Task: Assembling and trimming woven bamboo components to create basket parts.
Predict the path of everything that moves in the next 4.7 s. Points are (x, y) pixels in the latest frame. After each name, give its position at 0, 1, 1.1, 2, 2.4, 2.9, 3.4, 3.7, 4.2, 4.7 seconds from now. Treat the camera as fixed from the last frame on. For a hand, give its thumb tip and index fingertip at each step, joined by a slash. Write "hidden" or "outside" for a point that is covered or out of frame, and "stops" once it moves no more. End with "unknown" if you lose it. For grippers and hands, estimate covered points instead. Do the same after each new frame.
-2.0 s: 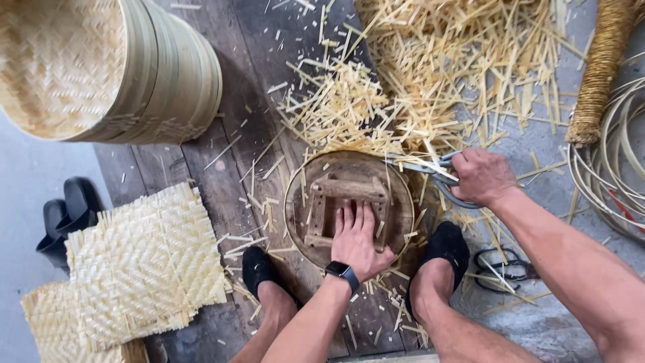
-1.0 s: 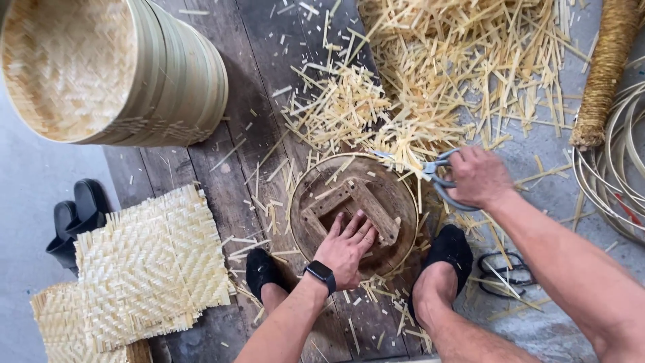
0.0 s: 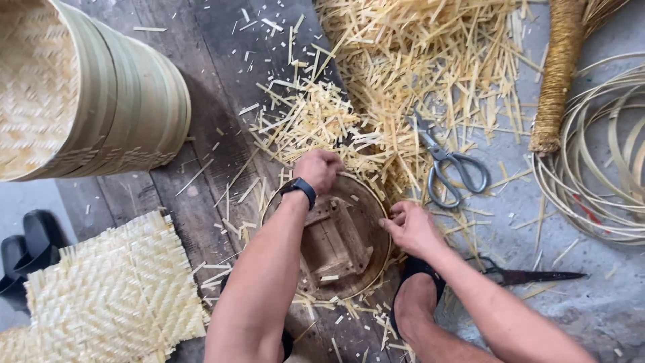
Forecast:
round wooden stool: (328, 236) (324, 226) (321, 232) (323, 222) (317, 213) (301, 220) (380, 242) (359, 212) (309, 201) (309, 201)
round woven bamboo tray: (328, 236) (323, 225) (321, 231) (320, 225) (314, 216) (297, 224) (259, 210) (228, 200) (280, 207) (282, 156)
left hand: (341, 161)/(338, 157) (286, 148)/(292, 153) (277, 174)/(274, 176) (272, 251)/(272, 252) (306, 276)/(298, 274) (284, 274)/(268, 277) (225, 267)/(217, 224) (127, 231)/(164, 224) (283, 190)/(257, 174) (255, 226)/(267, 209)
right hand: (383, 221)/(396, 209) (382, 223)/(389, 222) (381, 226)/(389, 224) (382, 227)/(389, 212) (376, 229)/(383, 228) (308, 245)/(314, 213) (445, 221)/(402, 198) (406, 222)/(378, 212) (384, 243)/(382, 242) (389, 246)/(390, 247)

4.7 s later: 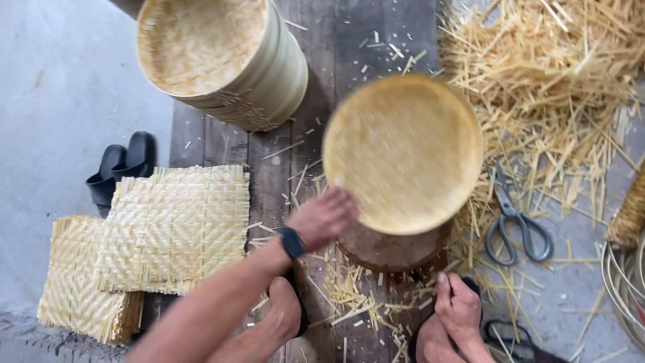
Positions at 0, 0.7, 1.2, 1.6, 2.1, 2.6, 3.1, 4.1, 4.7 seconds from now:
round woven bamboo tray: (402, 154) (186, 35) (190, 49) stops
square woven bamboo mat: (175, 229) (175, 229) (175, 229) (175, 232) (237, 192) (397, 224) (392, 212) (394, 204) (385, 204)
left hand: (340, 207)/(356, 196) (210, 99)/(219, 76) (254, 203)/(210, 180) (221, 245)/(190, 287) (226, 236)/(230, 231) (348, 276)/(345, 262) (339, 221)/(325, 214) (345, 216)/(339, 219) (336, 206)/(323, 202)
right hand: (441, 275)/(439, 278) (437, 275)/(436, 277) (437, 273)/(436, 272) (436, 273)/(438, 272) (439, 271)/(438, 271) (498, 239)/(472, 232) (452, 216)/(467, 211) (394, 246)/(395, 213) outside

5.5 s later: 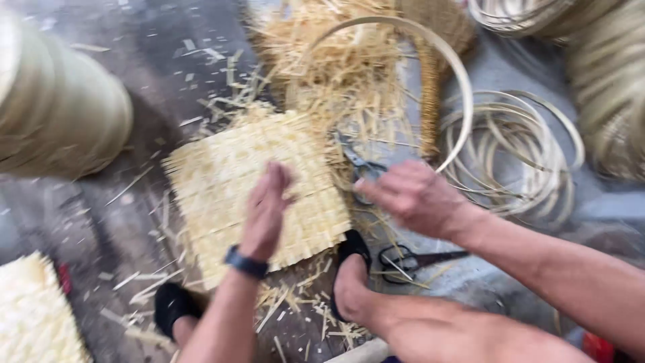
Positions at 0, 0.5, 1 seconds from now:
thin bamboo hoop: (381, 106) (266, 176) (267, 205)
left hand: (274, 173)/(269, 161) (170, 220)/(195, 208) (174, 235)/(187, 233)
right hand: (388, 191)/(371, 179) (354, 120)/(338, 108) (331, 170)/(326, 153)

